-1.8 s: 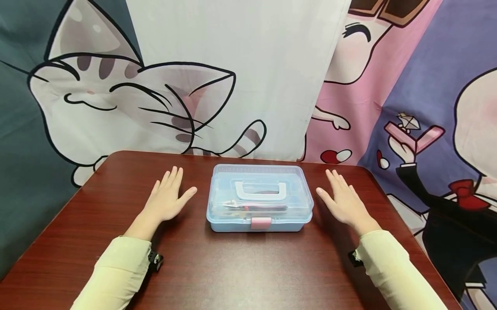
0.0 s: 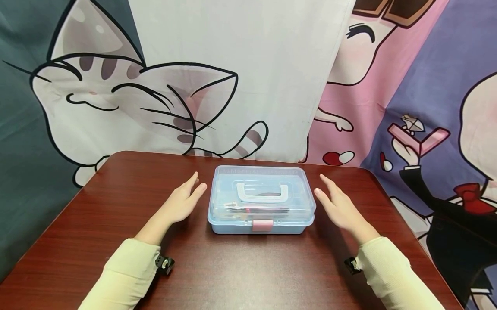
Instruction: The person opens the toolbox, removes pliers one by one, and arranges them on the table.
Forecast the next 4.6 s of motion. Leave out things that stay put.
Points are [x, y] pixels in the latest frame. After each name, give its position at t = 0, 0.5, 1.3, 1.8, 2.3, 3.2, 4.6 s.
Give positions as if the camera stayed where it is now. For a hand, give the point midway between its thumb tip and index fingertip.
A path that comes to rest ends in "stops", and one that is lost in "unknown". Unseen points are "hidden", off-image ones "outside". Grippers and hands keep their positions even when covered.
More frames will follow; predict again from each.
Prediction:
left hand: [199, 178] [201, 179] [205, 180] [212, 183] [213, 184] [214, 186] [214, 190]

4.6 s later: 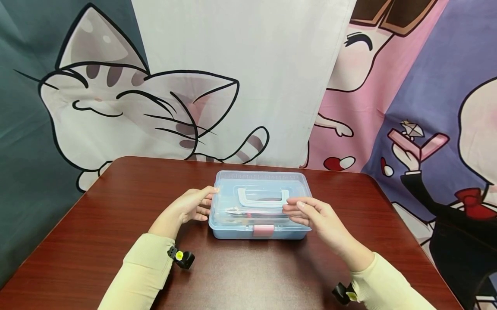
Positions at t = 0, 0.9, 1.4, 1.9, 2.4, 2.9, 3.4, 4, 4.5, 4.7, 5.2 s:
right hand: [291, 204] [272, 227] [267, 234] [270, 237] [268, 233] [269, 234] [269, 233] [268, 239] [272, 237] stops

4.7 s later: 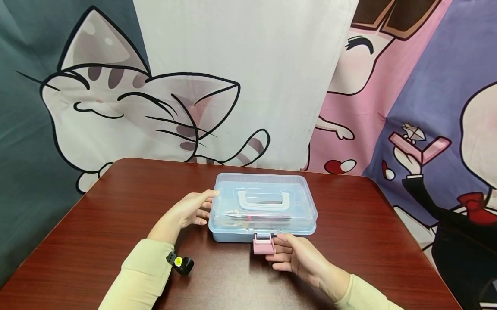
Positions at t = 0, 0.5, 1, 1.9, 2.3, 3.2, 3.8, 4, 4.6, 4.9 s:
left hand: [216, 197] [216, 197] [216, 197] [216, 197] [216, 197] [212, 191] [218, 198] [220, 205] [218, 214] [218, 216]
right hand: [275, 240] [275, 240] [275, 240] [273, 240] [275, 240] [281, 234] [297, 219] [303, 214] stops

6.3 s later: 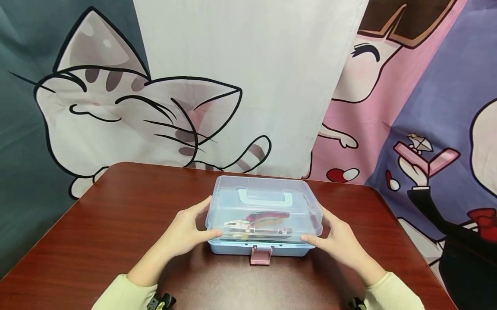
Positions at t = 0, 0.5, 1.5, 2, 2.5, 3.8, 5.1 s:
light blue plastic toolbox with clear lid and pink latch: [263, 217] [264, 216] [264, 216] [264, 216] [264, 216] [263, 208] [262, 204]
left hand: [216, 215] [216, 208] [216, 196] [217, 190] [218, 186] [219, 171] [218, 159]
right hand: [305, 220] [308, 213] [310, 202] [315, 197] [318, 196] [317, 185] [315, 170]

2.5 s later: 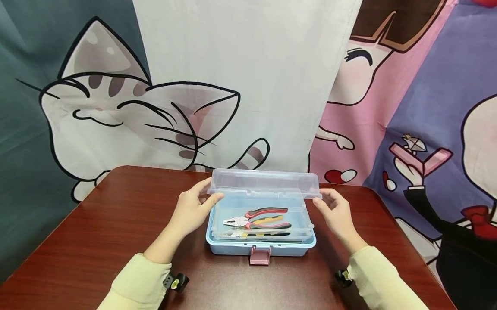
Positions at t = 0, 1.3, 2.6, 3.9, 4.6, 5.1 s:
light blue plastic toolbox with clear lid and pink latch: [262, 215] [261, 208] [260, 204] stops
left hand: [217, 186] [218, 172] [217, 161] [214, 167] [213, 172] [212, 173]
right hand: [315, 196] [314, 185] [312, 171] [310, 169] [309, 172] [309, 173]

